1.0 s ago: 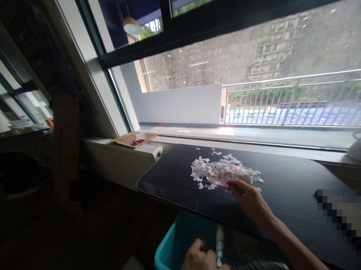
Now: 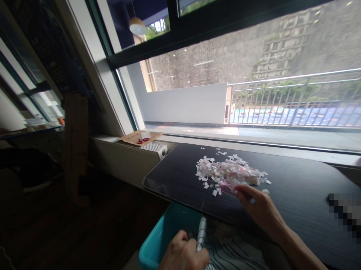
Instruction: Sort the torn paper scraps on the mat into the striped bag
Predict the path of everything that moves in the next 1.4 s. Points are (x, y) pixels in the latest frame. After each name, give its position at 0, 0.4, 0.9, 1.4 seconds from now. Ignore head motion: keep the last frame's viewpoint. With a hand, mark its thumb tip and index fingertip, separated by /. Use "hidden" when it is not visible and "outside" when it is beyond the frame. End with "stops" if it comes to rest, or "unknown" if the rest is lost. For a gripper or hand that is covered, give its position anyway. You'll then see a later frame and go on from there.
translucent pink plastic scraper: (228, 188) (229, 192) (229, 200) (231, 216)
small white paper scrap: (219, 193) (220, 195) (220, 207) (219, 218)
left hand: (209, 259)/(196, 260) (203, 255)/(198, 260) (202, 260)/(198, 263) (202, 266)/(198, 263)
right hand: (239, 192)/(234, 189) (240, 196)/(234, 194) (242, 205)/(236, 204) (242, 217)/(236, 217)

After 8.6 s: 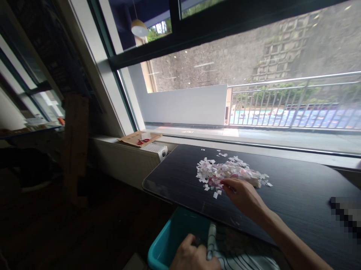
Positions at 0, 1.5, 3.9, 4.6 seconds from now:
translucent pink plastic scraper: (217, 182) (206, 185) (216, 189) (230, 196)
striped cloth bag: (238, 253) (238, 252) (248, 256) (248, 259)
white paper scrap: (215, 195) (215, 195) (216, 197) (219, 206)
left hand: (212, 269)/(202, 269) (208, 265)/(206, 265) outside/(211, 267) outside
right hand: (225, 186)/(220, 185) (215, 187)/(209, 188) (226, 191)/(220, 192) (243, 198)/(236, 198)

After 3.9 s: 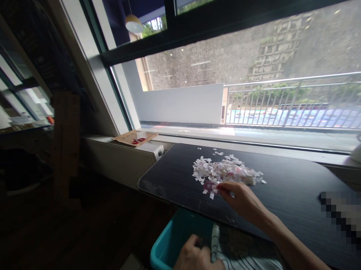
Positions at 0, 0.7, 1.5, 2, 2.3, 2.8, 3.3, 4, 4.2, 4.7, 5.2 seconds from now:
translucent pink plastic scraper: (212, 187) (226, 194) (230, 206) (240, 211) (244, 217) (235, 206) (243, 222) (247, 211) (246, 207) (252, 220) (216, 187)
striped cloth bag: (243, 252) (243, 255) (239, 256) (241, 257) (247, 260) (247, 259) (245, 259) (246, 261) (246, 260) (246, 261) (222, 248)
teal plastic bin: (181, 239) (180, 241) (175, 239) (177, 239) (181, 241) (180, 240) (179, 241) (181, 239) (179, 239) (180, 239) (160, 236)
white paper scrap: (212, 196) (215, 204) (224, 213) (234, 225) hidden hidden hidden hidden hidden hidden hidden
white paper scrap: hidden (233, 197) (233, 197) (233, 197) (233, 197) (233, 197) (233, 197) (236, 219) (235, 220) (238, 218) hidden
left hand: (211, 267)/(207, 264) (214, 268)/(210, 269) (210, 269)/(206, 267) (209, 266)/(208, 266) (219, 269)/(212, 269) outside/(210, 269) (215, 269)/(210, 267) (216, 269)/(211, 268) (215, 269)/(210, 269) outside (196, 263)/(189, 262)
right hand: (222, 189)/(216, 190) (238, 195)/(232, 196) (243, 209)/(236, 212) (255, 214)/(246, 217) (259, 218)/(251, 221) (247, 208)/(241, 211) (257, 222)/(252, 228) (258, 212)/(252, 212) (259, 212)/(253, 212) (262, 222)/(256, 223) (224, 191)/(220, 190)

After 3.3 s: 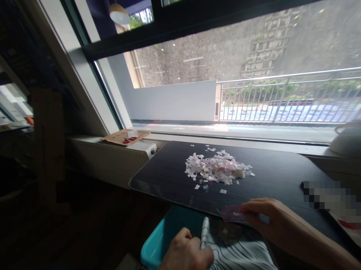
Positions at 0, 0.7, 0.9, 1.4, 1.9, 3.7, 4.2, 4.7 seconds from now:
translucent pink plastic scraper: (232, 214) (236, 203) (236, 199) (241, 211) (208, 183) (219, 188) (221, 184) (216, 188)
striped cloth bag: (234, 248) (235, 249) (235, 248) (235, 249) (213, 239) hidden hidden (238, 248)
teal plastic bin: (171, 236) (173, 235) (172, 235) (172, 234) (152, 234) hidden hidden (184, 242)
white paper scrap: (223, 191) (226, 212) (226, 212) (228, 211) hidden hidden hidden hidden
left hand: (206, 260)/(201, 258) (207, 260)/(203, 259) (206, 259)/(202, 260) (208, 261)/(201, 262) (188, 256)/(181, 256) unknown
right hand: (244, 212)/(240, 218) (246, 203)/(241, 204) (247, 203)/(242, 203) (249, 212)/(245, 213) (215, 186)/(212, 185) (230, 192)/(227, 190) (231, 186)/(230, 184) (225, 192)/(222, 190)

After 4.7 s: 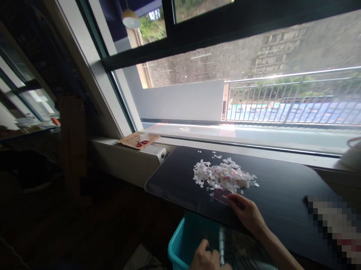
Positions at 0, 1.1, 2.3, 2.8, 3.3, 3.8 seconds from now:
translucent pink plastic scraper: (222, 196) (221, 194) (212, 211) (226, 197) (249, 189) (244, 187)
striped cloth bag: (240, 251) (246, 261) (245, 267) stops
teal plastic bin: (193, 241) (193, 245) (192, 245) (190, 243) (186, 242) (187, 242)
left hand: (220, 266)/(216, 269) outside outside outside outside/(217, 269) outside
right hand: (230, 200)/(227, 198) (228, 196)/(224, 194) (222, 212)/(218, 210) (236, 203)/(232, 199) (258, 195)/(254, 189) (254, 196)/(250, 190)

